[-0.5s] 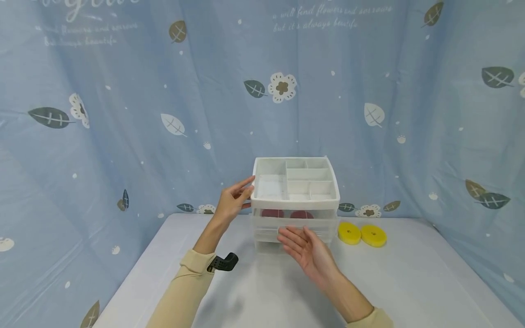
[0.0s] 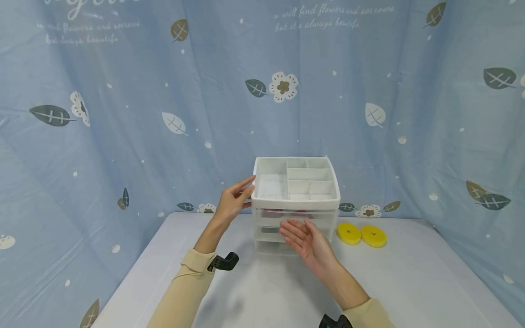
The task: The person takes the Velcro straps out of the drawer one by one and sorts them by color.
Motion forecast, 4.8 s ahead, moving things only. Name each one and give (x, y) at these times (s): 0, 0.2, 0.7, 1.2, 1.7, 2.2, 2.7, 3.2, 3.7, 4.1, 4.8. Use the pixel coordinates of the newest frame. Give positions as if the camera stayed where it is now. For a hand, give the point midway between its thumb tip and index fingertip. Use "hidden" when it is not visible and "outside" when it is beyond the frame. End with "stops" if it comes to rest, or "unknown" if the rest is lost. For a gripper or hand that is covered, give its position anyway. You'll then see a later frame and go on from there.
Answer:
clear plastic drawer: (294, 234) (294, 234) (294, 234) (294, 234) (294, 234) (294, 234) (294, 235) (294, 236) (295, 237) (294, 240) (294, 247)
right hand: (296, 221) (296, 220) (296, 219) (295, 221) (291, 236) (294, 236) (294, 235) (295, 236) (295, 240) (294, 245) (293, 256)

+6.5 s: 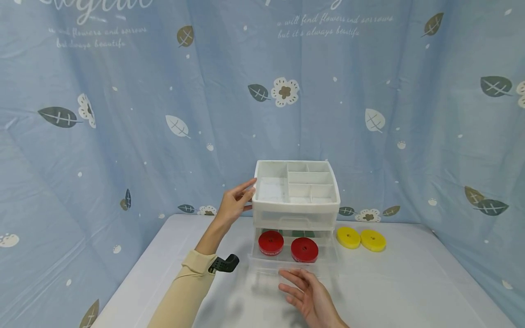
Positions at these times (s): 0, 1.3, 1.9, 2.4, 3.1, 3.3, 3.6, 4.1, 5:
right hand: (293, 271) (290, 252) (293, 247) (292, 250) (294, 253) (293, 252) (293, 253) (293, 253) (294, 248)

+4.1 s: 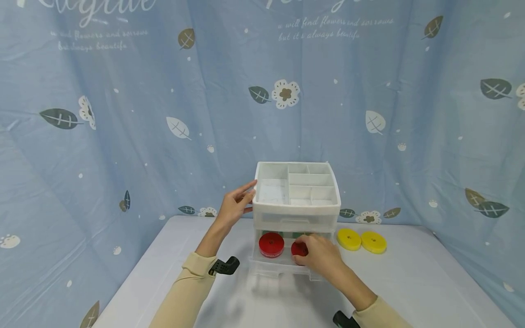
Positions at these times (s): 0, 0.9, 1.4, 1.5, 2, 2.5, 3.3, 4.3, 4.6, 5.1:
red Velcro strap roll: (304, 251) (305, 250) (306, 248) (307, 248) (315, 246) (346, 244) (358, 254) (353, 258) stops
right hand: (294, 255) (295, 250) (296, 250) (296, 250) (305, 247) (336, 243) (353, 255) (347, 260) stops

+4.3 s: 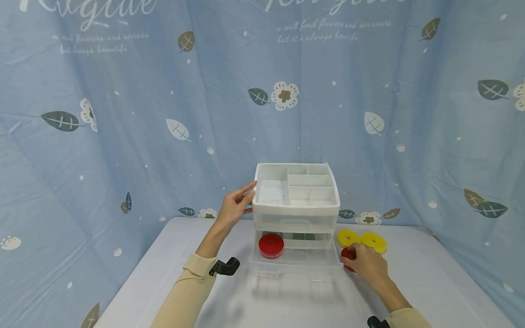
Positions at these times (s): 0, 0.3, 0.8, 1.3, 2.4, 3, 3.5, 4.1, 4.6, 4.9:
right hand: (347, 260) (347, 260) (347, 261) (347, 261) (347, 254) (310, 246) (275, 248) (264, 249) (262, 251) (262, 252)

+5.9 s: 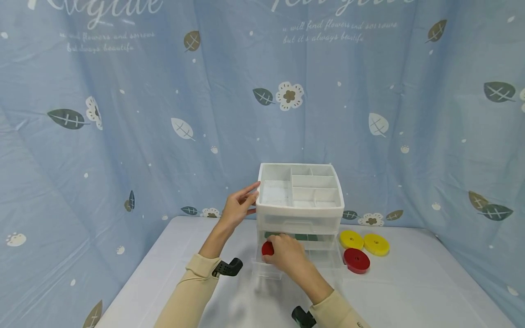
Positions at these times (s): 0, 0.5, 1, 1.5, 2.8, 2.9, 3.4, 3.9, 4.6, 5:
red Velcro strap roll: (272, 251) (273, 250) (273, 249) (274, 248) (301, 247) (302, 247) (314, 247) (327, 247) (348, 246) (360, 249)
right hand: (264, 254) (264, 254) (264, 253) (264, 252) (290, 251) (293, 251) (303, 250) (317, 250) (340, 249) (353, 251)

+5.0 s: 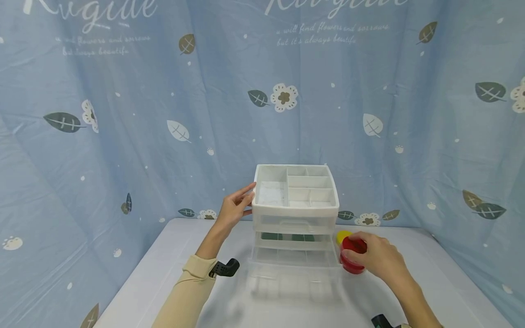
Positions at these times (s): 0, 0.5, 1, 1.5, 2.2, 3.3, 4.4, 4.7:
red Velcro strap roll: (354, 249) (367, 256) (377, 261) (378, 263) (378, 263) (378, 263) (375, 259) (375, 259)
right hand: (348, 251) (363, 258) (372, 263) (375, 265) (374, 266) (373, 265) (368, 256) (356, 249)

